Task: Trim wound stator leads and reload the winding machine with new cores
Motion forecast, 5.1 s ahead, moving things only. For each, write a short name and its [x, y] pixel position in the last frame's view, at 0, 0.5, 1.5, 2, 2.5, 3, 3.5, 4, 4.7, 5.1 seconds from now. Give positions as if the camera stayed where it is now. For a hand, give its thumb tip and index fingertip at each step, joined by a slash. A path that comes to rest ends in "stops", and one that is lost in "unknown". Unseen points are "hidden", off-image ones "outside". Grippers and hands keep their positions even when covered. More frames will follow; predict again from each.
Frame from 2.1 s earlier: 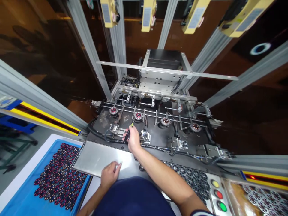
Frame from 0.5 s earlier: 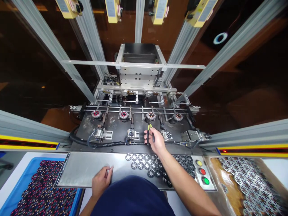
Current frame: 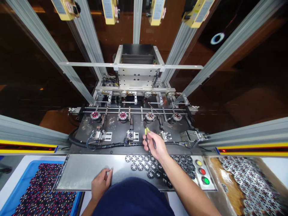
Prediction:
yellow and black cutting pliers: [148, 134] [182, 137] [180, 132] [173, 173] [112, 170] [117, 168] stops
red wound stator: [123, 115] [123, 115] [123, 115] [123, 115] [123, 115] [123, 115] [122, 115] [123, 114] [121, 112] [118, 156]
left hand: [112, 171]/[110, 172] [112, 172]/[109, 172] [112, 173]/[109, 172] [113, 172]/[111, 173] [107, 175]/[112, 182] [82, 157]/[82, 150] [97, 117]/[97, 112] [98, 117]/[99, 113] [98, 117]/[98, 113] [89, 123]/[91, 121]
right hand: [148, 133]/[146, 135] [183, 137]/[180, 135] [182, 126]/[177, 128] [175, 179]/[161, 164] [108, 188]/[115, 165] [128, 133]/[125, 124] [123, 119]/[121, 115] [122, 119]/[120, 115] [120, 116]/[119, 113] [125, 159]/[123, 159]

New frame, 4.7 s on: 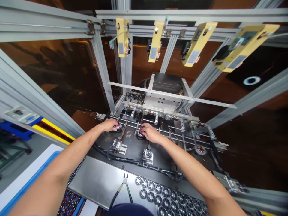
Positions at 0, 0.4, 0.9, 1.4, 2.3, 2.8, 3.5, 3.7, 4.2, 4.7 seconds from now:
red wound stator: [117, 125] [112, 128] [98, 172] stops
red wound stator: [142, 130] [142, 174] [105, 175] stops
copper wound stator: [170, 140] [170, 140] [170, 140] [170, 140] [169, 142] [188, 160] [191, 175] [191, 179] [145, 167] [87, 184]
copper wound stator: [201, 149] [201, 149] [201, 149] [201, 149] [200, 151] [200, 150] [202, 149] [202, 150] [201, 150] [171, 157]
left hand: [118, 128]/[119, 124] [113, 133]/[114, 131] [100, 178]/[99, 174] [127, 155]/[128, 149] [171, 146]/[172, 141] [186, 163]/[190, 161] [182, 179]/[196, 164] [179, 180]/[200, 172] [144, 174]/[142, 157] [91, 188]/[84, 175]
right hand: [140, 133]/[139, 130] [143, 182]/[141, 181] [108, 180]/[100, 181] [182, 162]/[177, 156] [200, 156]/[198, 149] [199, 154]/[197, 149] [198, 152]/[196, 148] unknown

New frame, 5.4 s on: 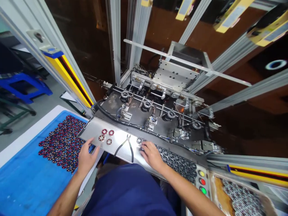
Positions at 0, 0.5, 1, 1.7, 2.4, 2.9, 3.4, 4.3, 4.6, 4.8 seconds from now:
bare grey stator core: [142, 149] [141, 151] [133, 148] [137, 157] [126, 90] [125, 94] stops
bare grey stator core: [139, 141] [139, 141] [139, 141] [139, 141] [139, 141] [139, 141] [139, 141] [140, 139] [137, 144] [136, 148]
left hand: [99, 145]/[95, 138] [120, 146]/[117, 136] [130, 149]/[132, 136] [137, 163]/[140, 150] [103, 128]/[100, 123] [103, 131]/[100, 126] [103, 131]/[100, 126] [113, 144]/[110, 135] [120, 149]/[118, 140] [126, 152]/[125, 144]
right hand: [139, 151]/[137, 147] [139, 155]/[139, 153] [134, 157]/[134, 145] [148, 162]/[140, 161] [126, 94]/[126, 98] [123, 95]/[123, 92] [124, 96]/[124, 93] [143, 144]/[139, 140] [138, 149]/[136, 146] [136, 150]/[135, 147]

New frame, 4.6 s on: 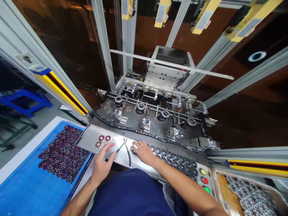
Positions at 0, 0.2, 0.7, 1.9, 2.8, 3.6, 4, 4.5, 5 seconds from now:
bare grey stator core: [135, 147] [133, 152] [121, 159] [142, 105] stops
bare grey stator core: [146, 153] [146, 153] [146, 153] [146, 153] [146, 153] [146, 153] [143, 154] [144, 155] [146, 163]
left hand: [115, 153]/[113, 144] [120, 156]/[119, 148] [116, 157]/[121, 148] [128, 144]/[128, 141] [130, 147]/[130, 145] [138, 157]/[142, 154] [139, 164]/[145, 158] [142, 158]/[141, 155] [144, 167]/[147, 159]
right hand: [135, 152]/[132, 149] [132, 153]/[131, 150] [124, 163]/[122, 157] [140, 107]/[139, 104] [139, 109]/[139, 107] [148, 111]/[141, 108] [147, 108]/[142, 104] [149, 162]/[147, 150] [154, 167]/[148, 162]

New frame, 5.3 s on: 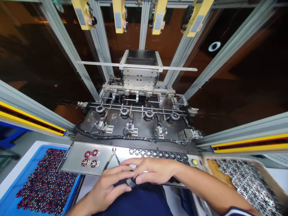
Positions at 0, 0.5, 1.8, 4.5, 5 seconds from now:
bare grey stator core: [131, 181] [149, 113] stops
bare grey stator core: [131, 152] [131, 152] [117, 149] [176, 116] [177, 117]
left hand: [129, 187]/[134, 173] [127, 159]/[131, 153] [115, 154]/[116, 146] unknown
right hand: [137, 186]/[133, 192] [150, 113]/[149, 113] [158, 117]/[148, 116] [175, 117]/[174, 113] [177, 126]/[174, 118]

